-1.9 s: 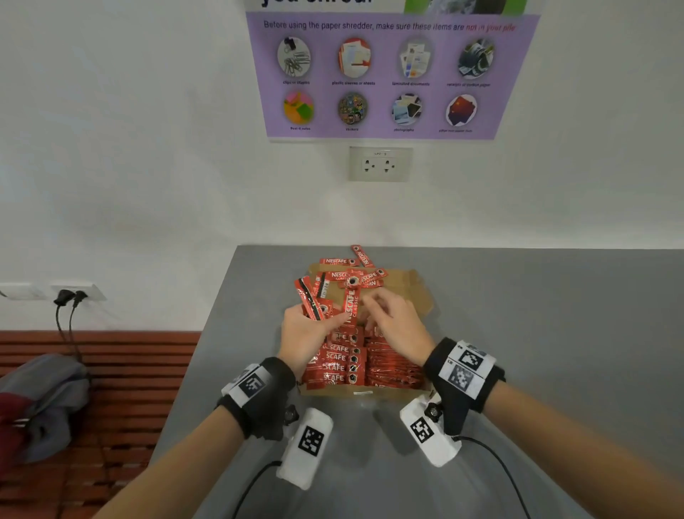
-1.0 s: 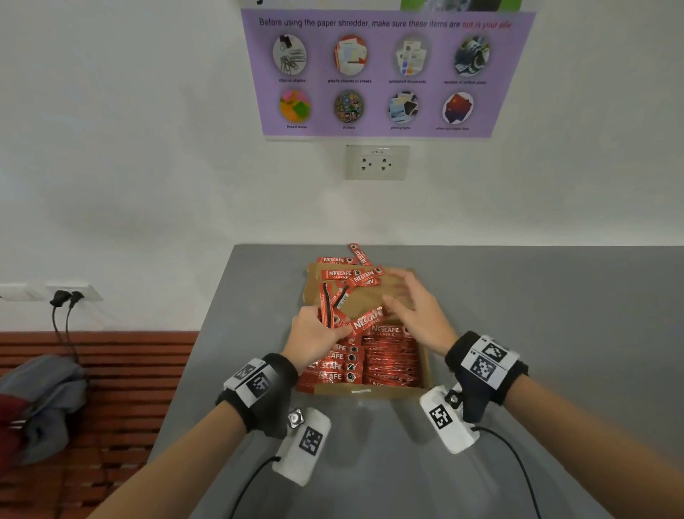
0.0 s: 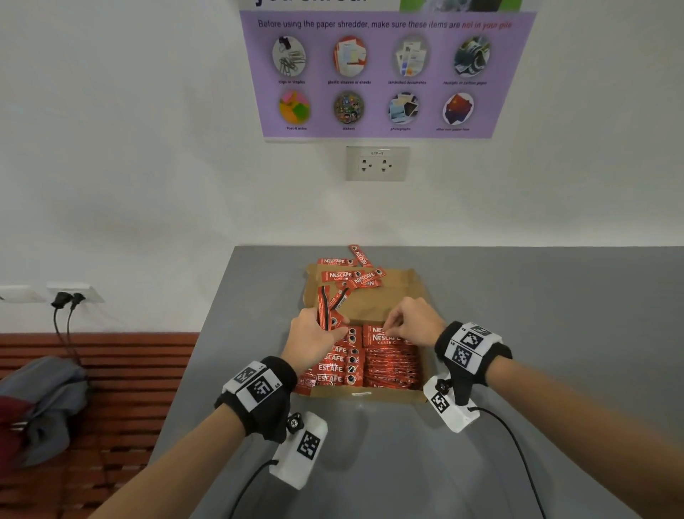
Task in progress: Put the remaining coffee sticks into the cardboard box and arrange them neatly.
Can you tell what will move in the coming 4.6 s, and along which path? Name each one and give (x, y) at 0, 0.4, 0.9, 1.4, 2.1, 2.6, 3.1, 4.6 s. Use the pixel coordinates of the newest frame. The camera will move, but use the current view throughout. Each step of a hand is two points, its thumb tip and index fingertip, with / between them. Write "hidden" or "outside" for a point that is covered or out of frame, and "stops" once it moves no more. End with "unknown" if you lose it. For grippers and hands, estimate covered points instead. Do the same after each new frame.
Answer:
red Nescafe coffee stick: (339, 299) (338, 298) (355, 307) (366, 315) (382, 328) (388, 339) stops
red Nescafe coffee stick: hidden hidden hidden (301, 301) (313, 303) (314, 309) (313, 305) (369, 336)
left hand: (347, 324)/(348, 322) (346, 323)/(348, 321) (361, 335)/(361, 333) (337, 308)/(339, 313) (342, 317)/(342, 313) (343, 323)/(343, 327) (341, 304)/(346, 324) (359, 321)/(351, 318)
right hand: (383, 333)/(383, 332) (384, 337)/(386, 338) (358, 302)/(360, 297) (381, 321)/(368, 307) (390, 326)/(388, 323) (396, 345)/(395, 341) (363, 320)/(366, 323) (377, 333)/(375, 331)

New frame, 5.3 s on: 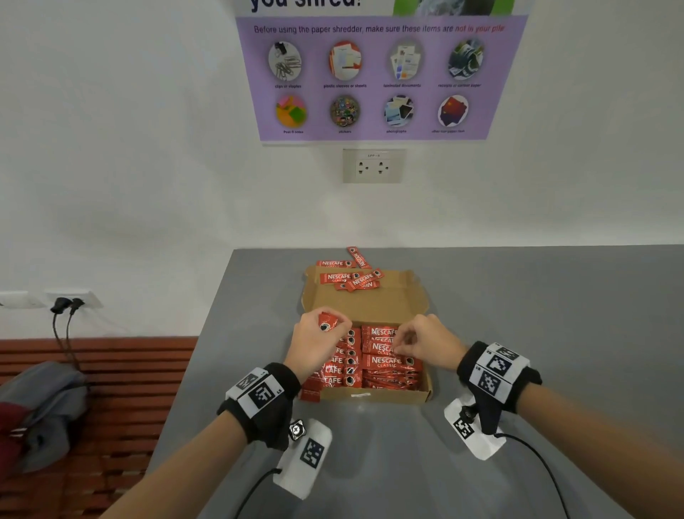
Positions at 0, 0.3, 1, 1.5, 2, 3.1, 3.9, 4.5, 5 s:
bunch of red coffee sticks: (328, 322) (330, 321) (332, 322) (323, 312) (344, 333) (356, 338) (338, 327) (364, 352) (366, 358)
red Nescafe coffee stick: hidden hidden (348, 335) (367, 301) (377, 343) (391, 363) stops
red Nescafe coffee stick: hidden hidden hidden hidden hidden hidden (382, 320) (390, 371) (390, 377)
left hand: (349, 320)/(348, 319) (349, 317)/(349, 319) (322, 287)/(330, 294) (351, 300)/(349, 312) (366, 344)/(364, 340) (375, 338)/(372, 345) (367, 329)/(362, 333) (379, 368)/(377, 365) (379, 373)/(374, 371)
right hand: (392, 348)/(391, 345) (385, 347)/(382, 342) (326, 344)/(335, 328) (360, 325)/(363, 310) (382, 333)/(382, 328) (393, 344)/(395, 346) (378, 325)/(385, 302) (403, 373)/(405, 369) (400, 381)/(400, 377)

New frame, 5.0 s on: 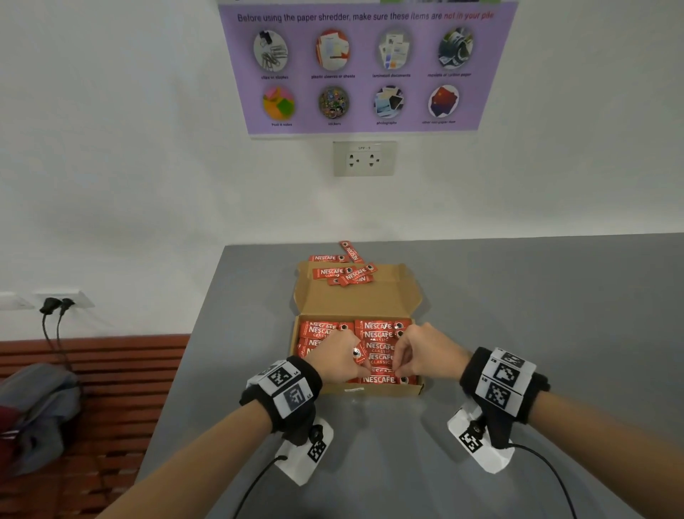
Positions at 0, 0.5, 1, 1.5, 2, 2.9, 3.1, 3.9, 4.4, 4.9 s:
bunch of red coffee sticks: (359, 352) (325, 295) (317, 314) (311, 298) (286, 323) (302, 309) (302, 302) (306, 310) (299, 294) (262, 345)
red Nescafe coffee stick: hidden hidden (322, 317) (327, 290) (324, 300) (329, 315) (330, 321) stops
red Nescafe coffee stick: hidden hidden hidden hidden hidden hidden hidden hidden (308, 285) (323, 313)
left hand: (372, 367)/(367, 365) (347, 282)/(344, 299) (313, 276)/(314, 286) (328, 295)/(329, 304) (303, 291)/(304, 302) (312, 318)/(309, 319) (312, 313)/(308, 313) (318, 325)/(312, 315) (311, 274)/(321, 279) (305, 299)/(307, 300)
right hand: (394, 375)/(393, 371) (370, 314)/(369, 308) (318, 322)/(323, 328) (333, 300)/(324, 302) (334, 311)/(329, 308) (349, 299)/(349, 300) (350, 317)/(354, 315) (352, 318)/(353, 320) (313, 296)/(316, 278) (340, 307)/(334, 304)

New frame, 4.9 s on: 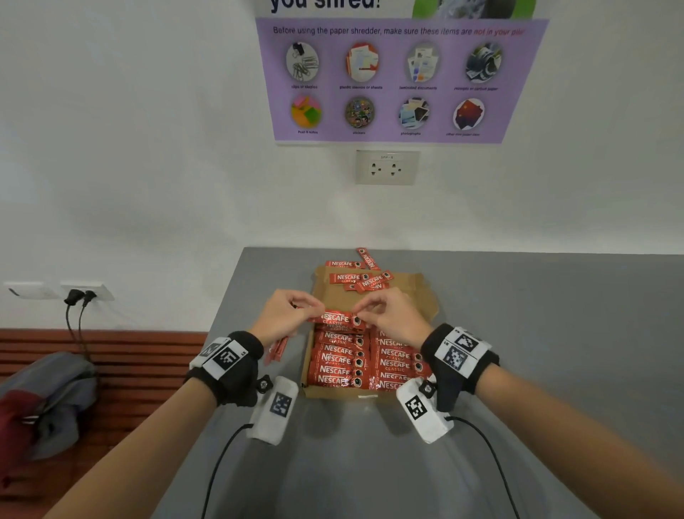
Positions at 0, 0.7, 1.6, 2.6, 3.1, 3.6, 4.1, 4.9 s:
red Nescafe coffee stick: (340, 318) (342, 340) (343, 345) (341, 345) (342, 346) (342, 344) stops
left hand: (323, 303)/(325, 305) (331, 339)/(327, 330) (343, 353)/(338, 339) (342, 338)/(338, 325) (342, 349)/(338, 333) (337, 344)/(335, 336) stops
right hand: (358, 313)/(352, 310) (359, 335)/(360, 336) (356, 356)/(356, 342) (351, 340)/(350, 335) (348, 354)/(351, 340) (346, 352)/(349, 345) (342, 334)/(339, 321) (346, 337)/(341, 328)

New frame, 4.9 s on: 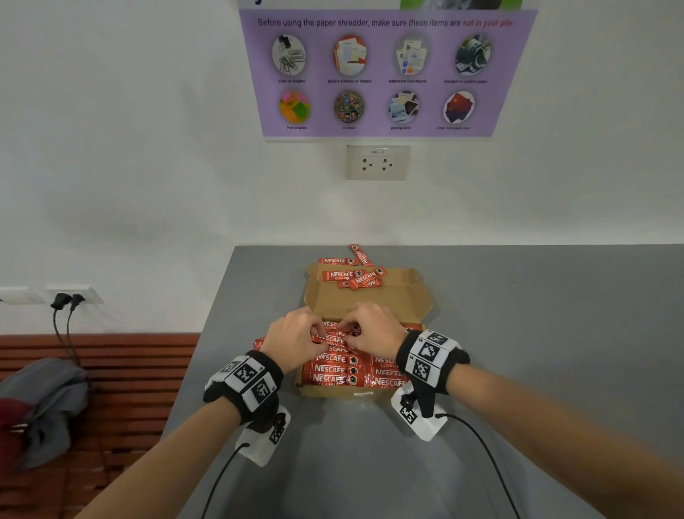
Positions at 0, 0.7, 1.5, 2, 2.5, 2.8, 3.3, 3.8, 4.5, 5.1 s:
red Nescafe coffee stick: hidden (330, 305) (340, 317) (335, 336) (334, 340) (335, 340) (334, 342) (335, 335) (335, 336) (337, 342)
red Nescafe coffee stick: hidden (338, 300) (363, 298) (361, 322) (354, 330) (361, 317) (355, 328) (359, 318) (362, 318) (390, 306)
left hand: (330, 339)/(325, 330) (324, 295)/(329, 283) (322, 320)/(324, 328) (323, 326)/(324, 320) (322, 330)/(326, 326) (330, 331)/(334, 324) (329, 340)/(332, 326) (333, 334)/(335, 321) (331, 336)/(330, 322) (338, 360)/(333, 342)
right hand: (340, 335)/(335, 326) (336, 310)/(331, 318) (348, 304)/(358, 323) (352, 333)/(358, 340) (348, 348)/(359, 352) (353, 334)/(362, 334) (349, 347)/(363, 338) (354, 328)/(363, 331) (375, 314)/(371, 314) (383, 300)/(383, 300)

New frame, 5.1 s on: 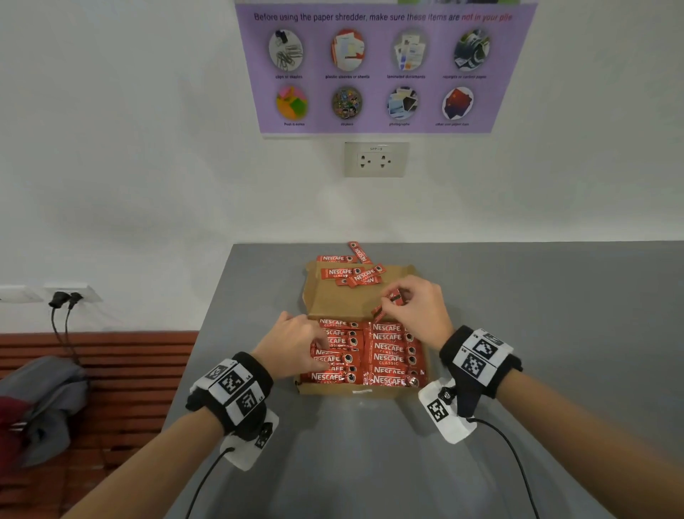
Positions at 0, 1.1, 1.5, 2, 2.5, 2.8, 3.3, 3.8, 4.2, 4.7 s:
red Nescafe coffee stick: (388, 304) (373, 308) (356, 324) (339, 355) (331, 351) (333, 362) stops
left hand: (336, 358)/(332, 340) (337, 342)/(333, 329) (348, 314)/(350, 310) (319, 331)/(321, 323) (328, 342)/(326, 335) (330, 339)/(328, 339) (333, 359)/(331, 346) (309, 328)/(304, 320) (270, 284)/(275, 281) (321, 245)/(327, 245)
right hand: (381, 297)/(381, 297) (366, 310)/(363, 277) (343, 323)/(350, 258) (348, 349)/(343, 346) (341, 356)/(341, 352) (350, 376)/(349, 361) (350, 372)/(349, 360) (360, 358)/(357, 351) (382, 283)/(381, 281) (366, 286)/(360, 265)

